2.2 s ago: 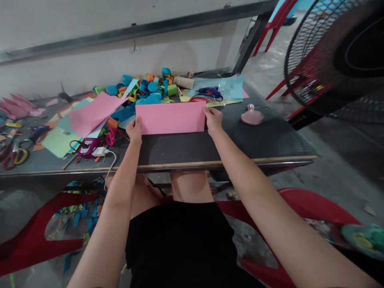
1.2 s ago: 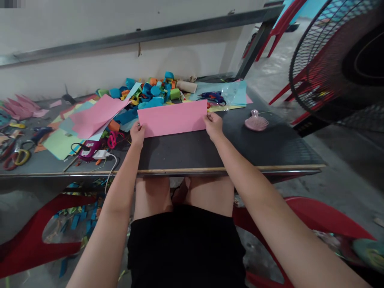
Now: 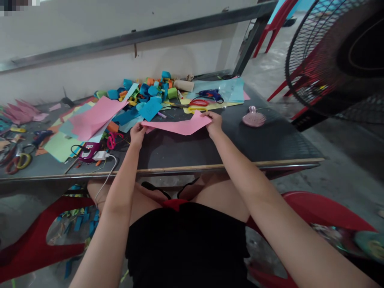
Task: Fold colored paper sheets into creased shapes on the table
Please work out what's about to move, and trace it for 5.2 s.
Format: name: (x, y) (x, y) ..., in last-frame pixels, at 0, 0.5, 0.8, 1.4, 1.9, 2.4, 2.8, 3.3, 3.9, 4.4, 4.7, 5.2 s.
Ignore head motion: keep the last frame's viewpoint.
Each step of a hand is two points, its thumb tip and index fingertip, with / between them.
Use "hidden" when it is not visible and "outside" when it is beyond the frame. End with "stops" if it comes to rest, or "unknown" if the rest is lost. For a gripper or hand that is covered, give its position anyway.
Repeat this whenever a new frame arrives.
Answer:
creased pink paper sheet: (178, 126) (168, 128) (167, 129) (167, 132) (165, 126) (154, 110) (169, 109) (165, 104) (165, 99) (165, 103) (168, 104) (178, 124)
left hand: (149, 124)/(146, 123) (142, 124)/(142, 122) (143, 120)/(145, 119) (156, 120)/(139, 108) (157, 119)/(153, 116) (137, 107)/(133, 113) (143, 105)/(143, 105) (153, 110)/(153, 114) (148, 112)/(149, 115) (149, 112)/(150, 114) (151, 112)/(151, 116) (162, 124)/(159, 129)
right hand: (204, 117)/(200, 116) (194, 125)/(188, 125) (188, 124)/(183, 118) (158, 137)/(156, 115) (164, 133)/(158, 118) (169, 119)/(168, 115) (187, 95)/(187, 95) (181, 108)/(182, 111) (187, 105)/(188, 112) stops

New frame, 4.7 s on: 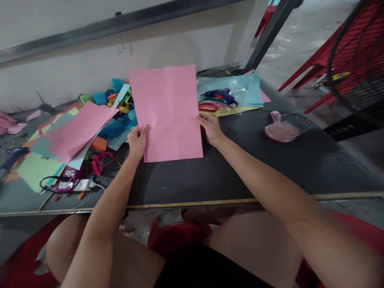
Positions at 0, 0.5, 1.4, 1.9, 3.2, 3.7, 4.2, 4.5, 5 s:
creased pink paper sheet: (168, 114) (183, 141) (183, 123) (195, 98) (189, 126) (169, 131) (169, 136) (178, 134) (182, 140)
left hand: (147, 125)/(147, 129) (161, 142)/(158, 146) (159, 115)/(148, 105) (160, 120)/(156, 119) (173, 128)/(181, 129) (163, 116)/(178, 121) (160, 121)/(168, 124) (170, 127)/(166, 130) (178, 138)/(171, 126)

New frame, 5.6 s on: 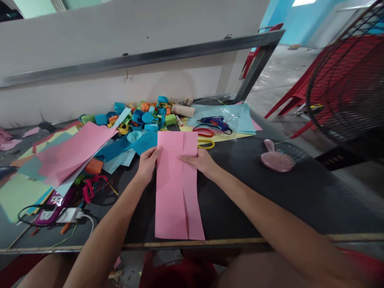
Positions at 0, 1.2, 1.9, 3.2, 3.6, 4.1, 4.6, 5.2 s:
creased pink paper sheet: (178, 184) (193, 157) (178, 142) (181, 143) (178, 143) (178, 147) (178, 148) (182, 162)
left hand: (164, 148)/(165, 150) (175, 166)/(172, 165) (132, 137)/(128, 135) (143, 145)/(143, 147) (143, 144)/(143, 142) (147, 145)/(145, 144) (144, 143)/(143, 147) (148, 146)/(147, 148)
right hand: (178, 159)/(177, 153) (218, 122)/(218, 122) (215, 132)/(214, 131) (212, 134)/(212, 134) (210, 135)/(209, 134) (210, 135)/(208, 141) (207, 137)/(207, 142) (203, 142)/(204, 142)

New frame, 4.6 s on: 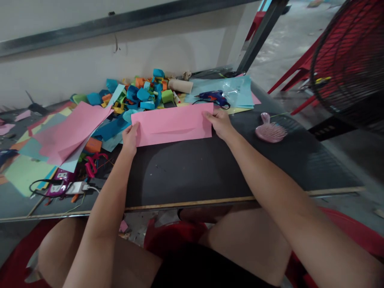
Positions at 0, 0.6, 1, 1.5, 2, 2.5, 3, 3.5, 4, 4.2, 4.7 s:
creased pink paper sheet: (173, 125) (177, 138) (182, 139) (187, 142) (185, 141) (185, 140) (174, 137) (177, 132) (171, 123) (165, 129) (167, 130)
left hand: (139, 121)/(138, 126) (143, 124)/(142, 126) (148, 128)/(148, 129) (153, 132)/(154, 133) (150, 130)/(153, 131) (149, 128)/(152, 130) (139, 124)/(142, 125) (140, 126)/(143, 126) (131, 124)/(133, 125) (132, 124)/(135, 126) (150, 135)/(141, 120)
right hand: (202, 112)/(202, 118) (198, 118)/(199, 118) (199, 120)/(200, 118) (178, 128)/(174, 129) (154, 129)/(155, 131) (171, 127)/(173, 128) (187, 122)/(188, 123) (212, 112)/(211, 113) (216, 105)/(215, 106) (194, 113)/(196, 107) (187, 128)/(188, 121)

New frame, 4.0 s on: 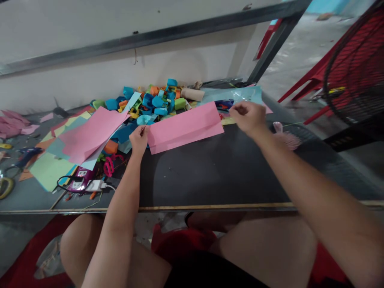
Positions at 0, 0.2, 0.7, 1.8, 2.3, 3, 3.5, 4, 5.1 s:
creased pink paper sheet: (184, 128) (178, 134) (180, 134) (179, 132) (176, 138) (185, 134) (181, 148) (192, 156) (195, 155)
left hand: (147, 127)/(148, 129) (148, 128)/(150, 130) (164, 139)/(156, 124) (161, 135)/(155, 128) (162, 146)/(161, 136) (163, 140)/(168, 138) (170, 139)/(170, 140) (179, 143)/(182, 143) (185, 144)/(187, 144)
right hand: (230, 112)/(228, 113) (209, 120)/(210, 114) (200, 134)/(201, 127) (201, 133)/(198, 130) (201, 133)/(197, 130) (204, 131)/(206, 124) (199, 136)/(201, 133) (189, 143)/(187, 137) (194, 143)/(192, 136)

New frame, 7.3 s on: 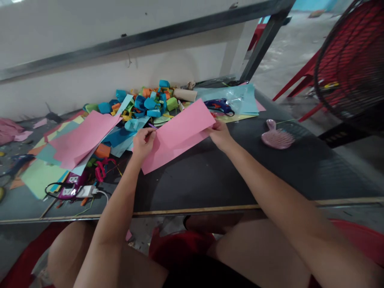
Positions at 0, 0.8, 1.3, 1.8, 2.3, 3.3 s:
creased pink paper sheet: (176, 136) (175, 150) (182, 170) (181, 167) (191, 197) (193, 193)
right hand: (198, 126)/(199, 122) (206, 119)/(207, 121) (201, 127)/(203, 129) (178, 125)/(180, 128) (175, 145)/(176, 147) (176, 137)/(177, 141)

